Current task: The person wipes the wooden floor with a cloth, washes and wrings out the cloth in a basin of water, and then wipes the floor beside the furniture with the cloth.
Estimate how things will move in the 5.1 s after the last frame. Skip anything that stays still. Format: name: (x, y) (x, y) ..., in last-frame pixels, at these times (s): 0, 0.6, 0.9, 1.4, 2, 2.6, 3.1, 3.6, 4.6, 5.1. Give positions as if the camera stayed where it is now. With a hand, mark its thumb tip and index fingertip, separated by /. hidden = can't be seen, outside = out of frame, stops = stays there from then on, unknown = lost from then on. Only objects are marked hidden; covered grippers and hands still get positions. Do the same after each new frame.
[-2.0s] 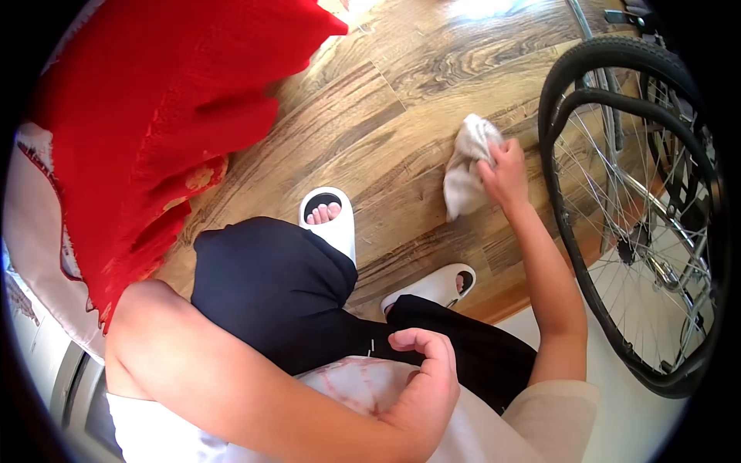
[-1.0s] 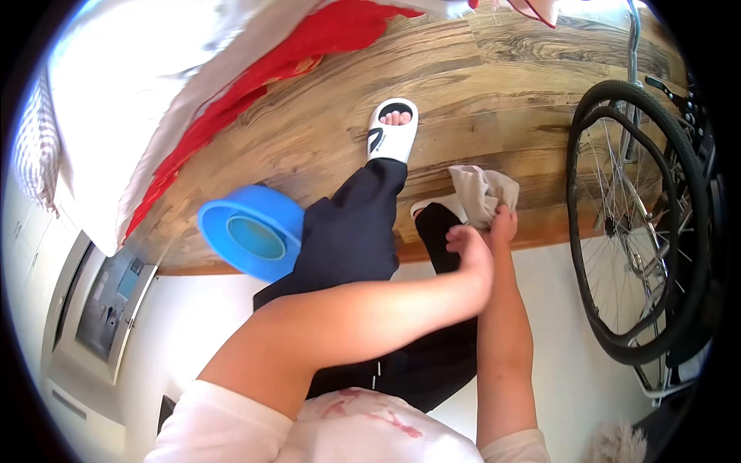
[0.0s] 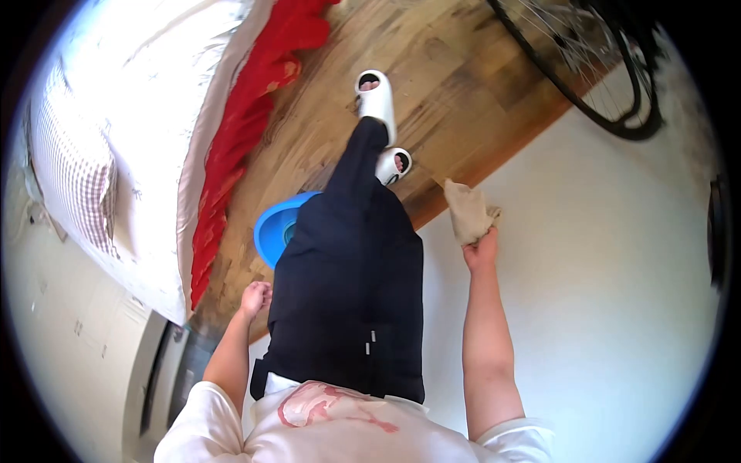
light grey cleaning cloth: (469, 213) (429, 260) (399, 287) (306, 341) (284, 363) (303, 355) (298, 343) (313, 348) (354, 181) (499, 125)
left hand: (262, 281)/(267, 281) (234, 286)/(241, 282) (206, 246)/(212, 241) (172, 176)/(173, 188) (195, 176)/(184, 193) (195, 177)/(182, 194) (169, 199)/(161, 213) (167, 176)/(162, 190) (346, 190)/(345, 168) (351, 153)/(360, 129)
right hand: (490, 224)/(479, 212) (451, 266)/(438, 251) (418, 296)/(411, 280) (314, 338)/(304, 326) (291, 351)/(278, 344) (312, 352)/(300, 345) (314, 340)/(301, 338) (332, 352)/(319, 342) (351, 183)/(358, 174) (492, 125)/(509, 130)

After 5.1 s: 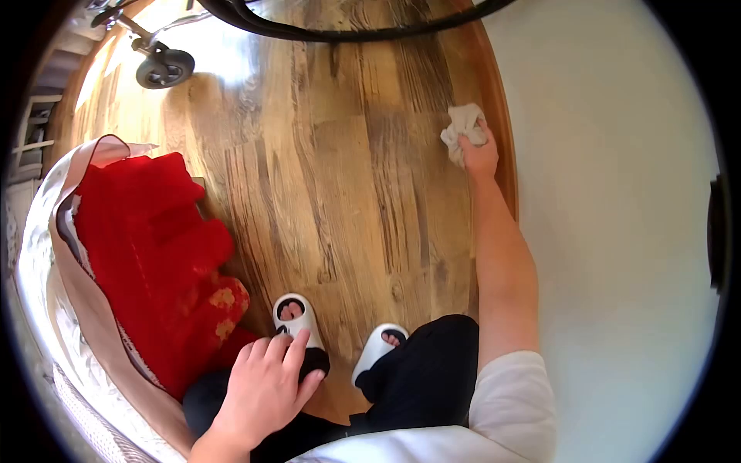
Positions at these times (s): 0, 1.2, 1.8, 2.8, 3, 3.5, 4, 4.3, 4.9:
light grey cleaning cloth: (463, 131) (450, 124) (426, 131) (329, 214) (325, 156) (308, 240) (265, 196) (287, 260) (271, 271)
left hand: (319, 379)/(303, 337) (339, 401)/(338, 357) (343, 405)/(342, 356) (307, 418)/(294, 375) (305, 419)/(289, 382) (289, 417)/(279, 383) (266, 411)/(268, 379) (257, 410)/(256, 375) (243, 399)/(240, 363)
right hand: (457, 138)/(475, 122) (450, 132)/(459, 121) (421, 142)/(428, 123) (346, 229)/(325, 211) (336, 173)/(326, 153) (323, 254)/(302, 246) (284, 219)/(260, 203) (296, 268)/(274, 261) (284, 286)/(265, 272)

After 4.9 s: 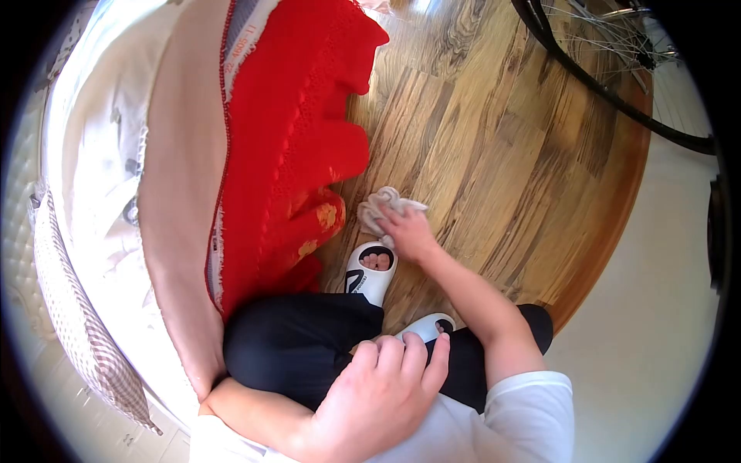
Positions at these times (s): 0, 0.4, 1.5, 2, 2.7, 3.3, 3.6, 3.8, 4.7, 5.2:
light grey cleaning cloth: (386, 212) (429, 108) (444, 182) (458, 206) (554, 187) (554, 209) (528, 193) (538, 201) (528, 250) (518, 174)
left hand: (419, 386)/(440, 341) (425, 388)/(439, 347) (426, 385)/(444, 344) (433, 375)/(456, 333) (465, 378)/(497, 335) (489, 371)/(505, 342) (480, 357)/(484, 342) (469, 349)/(469, 338) (450, 365)/(453, 357) (434, 378)/(448, 370)
right hand: (391, 235)/(378, 210) (411, 125)/(412, 94) (444, 203)/(435, 184) (461, 218)/(449, 206) (538, 198)/(545, 181) (544, 217)/(550, 200) (513, 209)/(516, 192) (531, 210)/(537, 196) (522, 255)/(533, 244) (504, 192)/(518, 175)

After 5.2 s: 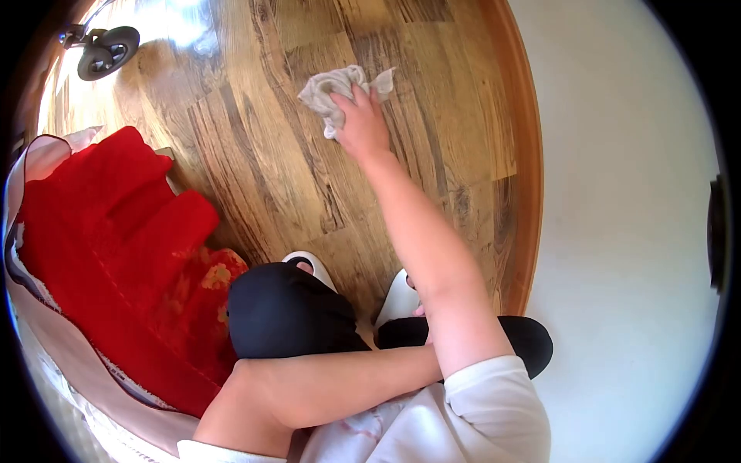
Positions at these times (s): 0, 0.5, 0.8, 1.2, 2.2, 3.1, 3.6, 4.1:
light grey cleaning cloth: (339, 94) (427, 133) (310, 124) (419, 167) (435, 136) (383, 347) (332, 386) (352, 412)
left hand: (427, 341)/(438, 323) (427, 336)/(433, 319) (424, 337)/(432, 321) (428, 329)/(431, 314) (486, 371)/(484, 356) outside/(450, 450) outside outside
right hand: (342, 122)/(341, 94) (418, 146)/(427, 122) (315, 155)/(304, 136) (421, 191)/(415, 170) (469, 171)/(473, 149) (501, 445)/(508, 419) outside outside

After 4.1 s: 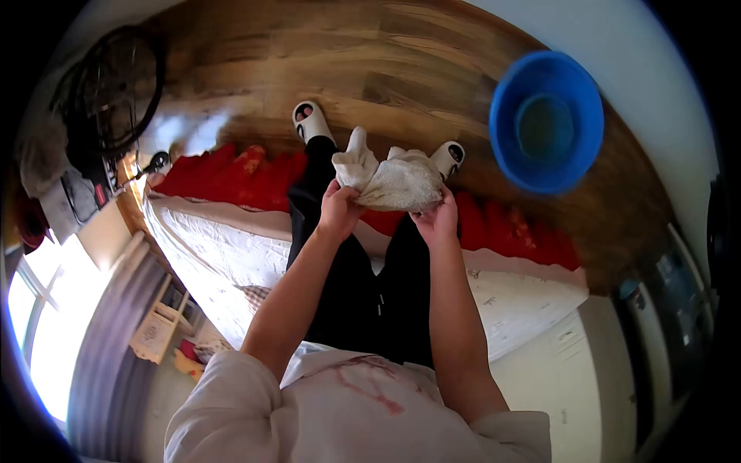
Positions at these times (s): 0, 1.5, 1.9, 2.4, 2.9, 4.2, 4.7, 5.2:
light grey cleaning cloth: (391, 177) (531, 119) (531, 119) (532, 118) (532, 122) (529, 115) (530, 119) (543, 124)
left hand: (355, 193)/(355, 171) (530, 133)/(522, 122) (536, 141)/(538, 124) (522, 138)/(528, 122) (520, 135)/(523, 123) (555, 176)/(555, 163) (559, 162)/(556, 154) (562, 159)/(559, 149)
right hand: (442, 186)/(428, 178) (523, 194)/(517, 187) (514, 197)/(510, 194) (543, 178)/(538, 173) (551, 176)/(548, 173) (525, 127)/(529, 112) (526, 132)/(528, 126) (543, 137)/(551, 132)

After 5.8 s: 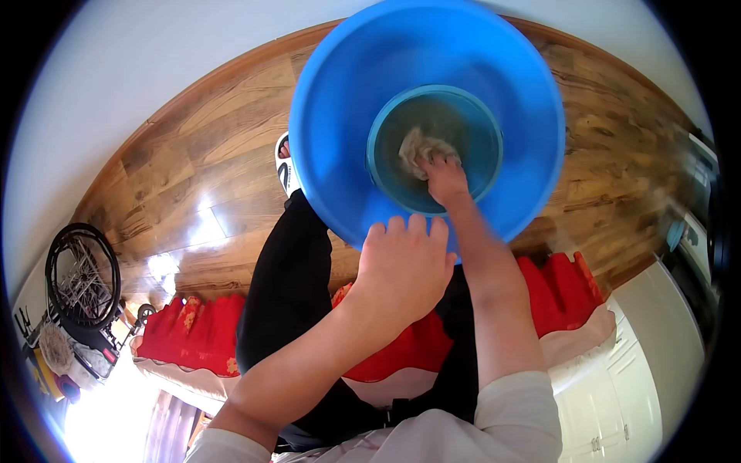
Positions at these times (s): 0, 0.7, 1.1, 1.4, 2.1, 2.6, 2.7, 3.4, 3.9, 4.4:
light grey cleaning cloth: (425, 153) (420, 152) (431, 159) (425, 150) (421, 151) (415, 151) (417, 153) (430, 172) (427, 146) (427, 148)
left hand: (443, 258)/(429, 228) (443, 266)/(433, 235) (446, 268)/(434, 244) (444, 269)/(433, 243) (443, 271)/(434, 244) (439, 271)/(431, 244) (439, 270)/(429, 245) (453, 279)/(443, 258) (451, 280)/(444, 256) (445, 278)/(436, 253)
right hand: (434, 173)/(422, 152) (426, 174)/(423, 155) (447, 173)/(460, 156) (439, 163)/(456, 146) (428, 169)/(436, 155) (417, 162)/(429, 164) (420, 160)/(434, 162) (443, 191)/(451, 184) (412, 169)/(415, 154) (424, 159)/(436, 151)

